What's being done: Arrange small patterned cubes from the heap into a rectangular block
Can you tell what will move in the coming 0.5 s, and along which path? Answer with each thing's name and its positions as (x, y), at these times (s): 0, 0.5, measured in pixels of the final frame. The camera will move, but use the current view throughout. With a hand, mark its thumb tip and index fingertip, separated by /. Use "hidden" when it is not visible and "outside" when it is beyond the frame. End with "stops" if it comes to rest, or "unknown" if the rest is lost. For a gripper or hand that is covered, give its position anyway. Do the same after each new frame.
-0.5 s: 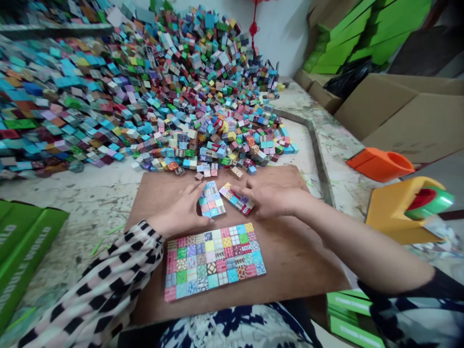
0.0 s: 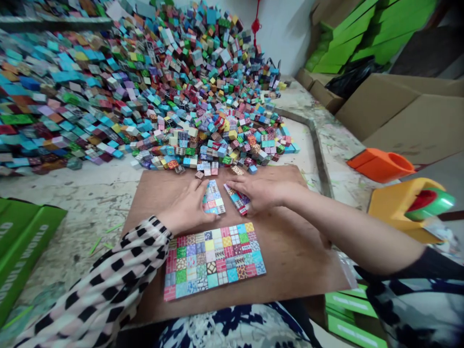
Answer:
right hand: (248, 215)/(223, 191) (234, 216)/(214, 188)

